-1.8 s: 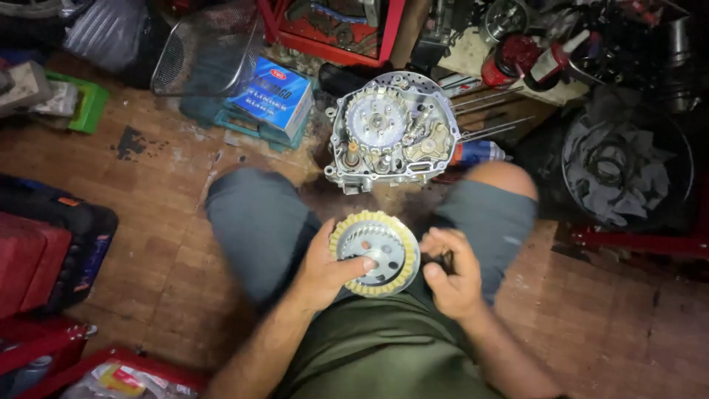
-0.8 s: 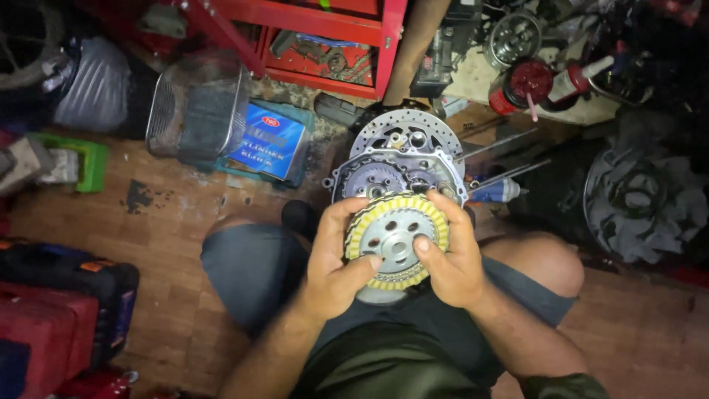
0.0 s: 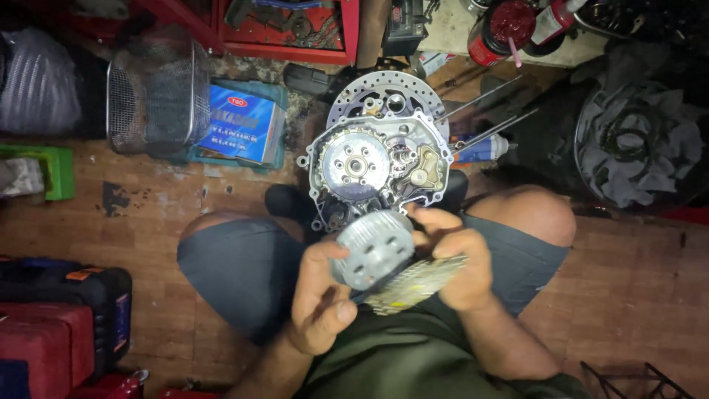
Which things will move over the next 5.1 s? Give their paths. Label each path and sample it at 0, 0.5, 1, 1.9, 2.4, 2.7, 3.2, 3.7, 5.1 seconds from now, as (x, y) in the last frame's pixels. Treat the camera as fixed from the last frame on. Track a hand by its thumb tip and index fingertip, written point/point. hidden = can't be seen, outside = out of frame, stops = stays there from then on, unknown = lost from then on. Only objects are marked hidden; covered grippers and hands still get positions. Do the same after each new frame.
silver clutch hub: (373, 250) (460, 261) (513, 249) (491, 122) (471, 119) stops
stack of clutch plates: (414, 285) (552, 303) (566, 316) (524, 269) (498, 218) (470, 186) (481, 167) (445, 172) (457, 126)
yellow clutch friction ring: hidden hidden hidden hidden hidden (450, 181) (437, 163) (424, 156) (361, 128)
left hand: (350, 304)/(347, 255) (428, 286)/(425, 258) (506, 295)/(503, 220) (487, 147)/(506, 88) (467, 233)/(481, 207) (435, 208)/(441, 178) (403, 178)/(411, 154) (399, 173)/(394, 147) (324, 143)/(322, 123)
right hand: (438, 264)/(440, 259) (543, 274)/(527, 257) (549, 273)/(546, 265) (527, 229)/(541, 230) (511, 196)/(523, 192) (480, 163)/(489, 140) (518, 143)/(510, 127) (454, 161)/(479, 136) (478, 112)/(485, 99)

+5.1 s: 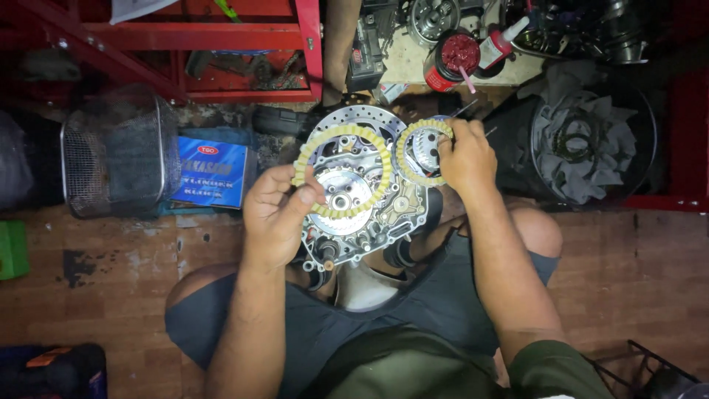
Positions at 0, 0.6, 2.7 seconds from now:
yellow clutch friction ring: (343, 171) (354, 172) (212, 158)
left hand: (310, 190)/(305, 170) (324, 188)/(319, 168) (211, 214)/(190, 155)
right hand: (444, 137)/(448, 125) (451, 132)/(467, 107) outside

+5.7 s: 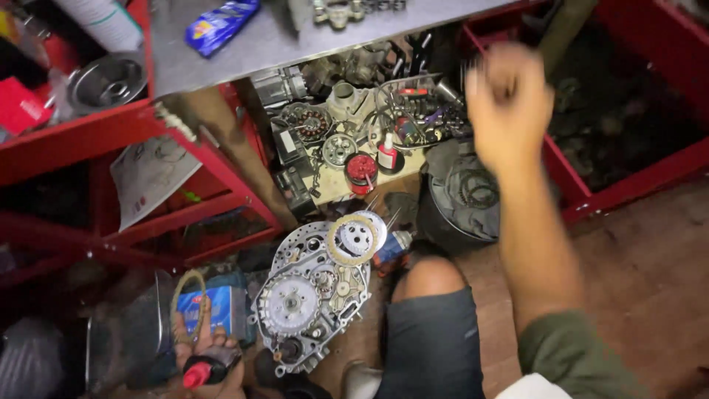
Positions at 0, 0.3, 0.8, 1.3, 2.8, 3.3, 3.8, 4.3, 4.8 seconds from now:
yellow clutch friction ring: (189, 307) (189, 315) (212, 308) (232, 299) (222, 305) (214, 309) (205, 313) (231, 319) (214, 323)
black assembly lube bottle: (215, 366) (217, 372) (242, 358) (240, 355) (248, 350) (253, 351) (260, 353) (266, 355) (336, 272)
small red bottle cap: (196, 376) (206, 375) (236, 356) (222, 357) hidden hidden hidden hidden hidden
left hand: outside/(181, 370) (186, 358)/(174, 325) (225, 336)/(179, 338) (235, 325)/(201, 320) (218, 334)/(199, 319) unknown
right hand: (477, 77)/(493, 64) (435, 0)/outside (229, 360)/(237, 337) (228, 375)/(232, 362) (198, 387)/(221, 362) (188, 231)/(181, 227) unknown

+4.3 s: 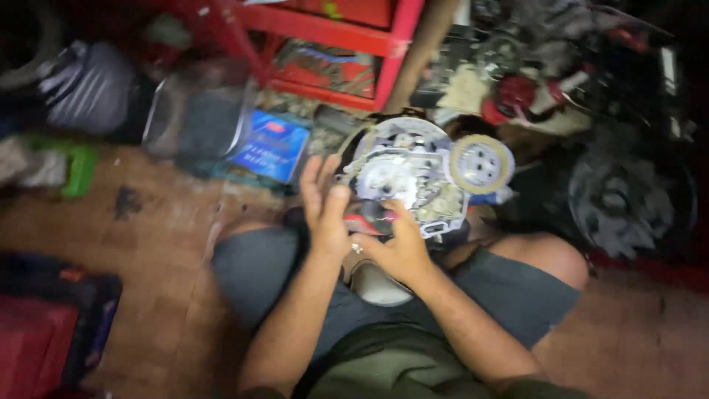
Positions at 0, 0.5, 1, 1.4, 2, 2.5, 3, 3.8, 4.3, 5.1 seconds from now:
yellow clutch friction ring: (352, 166) (372, 163) (400, 121) (410, 123) (414, 128) (413, 126) (413, 127) (412, 125) (408, 121) (404, 120)
black assembly lube bottle: (368, 218) (484, 187) (530, 95) (515, 64) (497, 91) (503, 90) (500, 86) (503, 82) stops
left hand: (347, 185)/(317, 158) (376, 207)/(328, 158) (393, 169)/(373, 118) (407, 165)/(388, 123) (410, 163)/(394, 122) (411, 164)/(393, 119) (412, 165)/(392, 122) (409, 164)/(388, 122) (407, 160)/(384, 118) (404, 166)/(378, 117)
right hand: (356, 241)/(370, 208) (478, 214)/(496, 182) (534, 102)/(555, 82) (509, 73)/(516, 57) (487, 103)/(530, 63) (492, 102)/(535, 62) (488, 96)/(525, 62) (491, 89)/(525, 59) (492, 87)/(521, 68) (492, 89)/(521, 76)

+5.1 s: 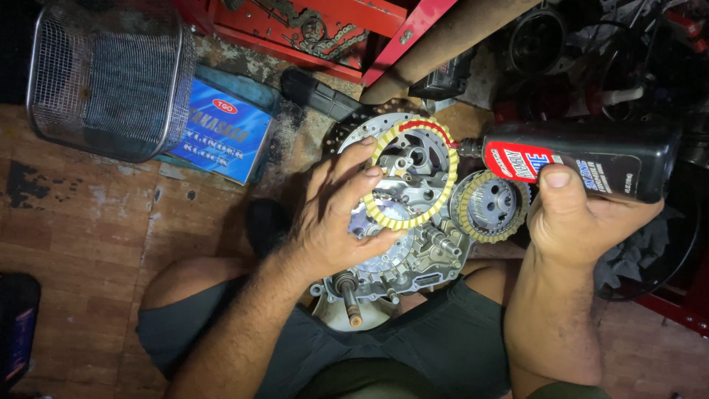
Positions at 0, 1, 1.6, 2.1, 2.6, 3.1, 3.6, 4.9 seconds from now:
yellow clutch friction ring: (410, 174) (399, 160) (394, 156) (393, 153) (400, 152) (408, 156) (413, 163) (431, 184)
black assembly lube bottle: (574, 160) (564, 169) (553, 179) (544, 192) (534, 203) (527, 210) (523, 214) (533, 207)
left hand: (401, 229)/(374, 178) (395, 216)/(361, 161) (396, 213)/(358, 159) (392, 209)/(360, 155) (395, 211)/(367, 154) (404, 213)/(379, 153) (408, 217)/(388, 155) (417, 229)/(410, 170)
right hand: (554, 164)/(599, 146) (547, 171)/(579, 166) (535, 187)/(572, 170) (526, 200)/(575, 160) (515, 210)/(547, 182) (510, 218)/(543, 185) (506, 220)/(547, 187) (520, 219)/(594, 162)

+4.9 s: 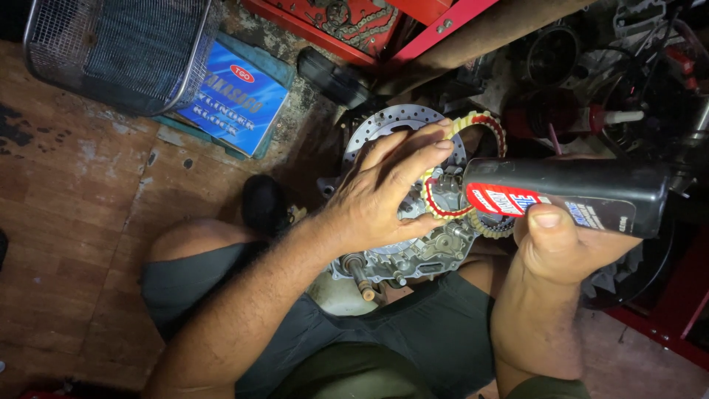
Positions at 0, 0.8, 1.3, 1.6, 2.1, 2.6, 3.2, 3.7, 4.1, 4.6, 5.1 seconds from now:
yellow clutch friction ring: (463, 165) (465, 175) (469, 179) (470, 179) (468, 174) (459, 149) (436, 184) (410, 164) (413, 167) (436, 196) (472, 228)
black assembly lube bottle: (562, 194) (590, 177) (606, 166) (614, 161) (635, 154) (658, 134) (647, 214) (689, 259) outside (629, 232) (578, 239)
left hand: (438, 210)/(449, 147) (442, 215)/(448, 149) (442, 219)/(449, 153) (442, 223)/(449, 154) (440, 226)/(435, 142) (423, 210)/(380, 85) (406, 231)/(388, 153) (388, 221)/(340, 135) (390, 224)/(342, 140) (405, 249)/(363, 165) (440, 286)/(400, 163)
right hand: (549, 204)/(626, 156) (576, 190)/(674, 141) (591, 179)/(673, 144) (601, 168)/(678, 132) (624, 161)/(664, 133) (675, 153)/(658, 123) (664, 226)/(624, 220) (708, 286)/(653, 263) (694, 292)/(665, 267) (630, 265)/(600, 237) (592, 276)/(546, 232)

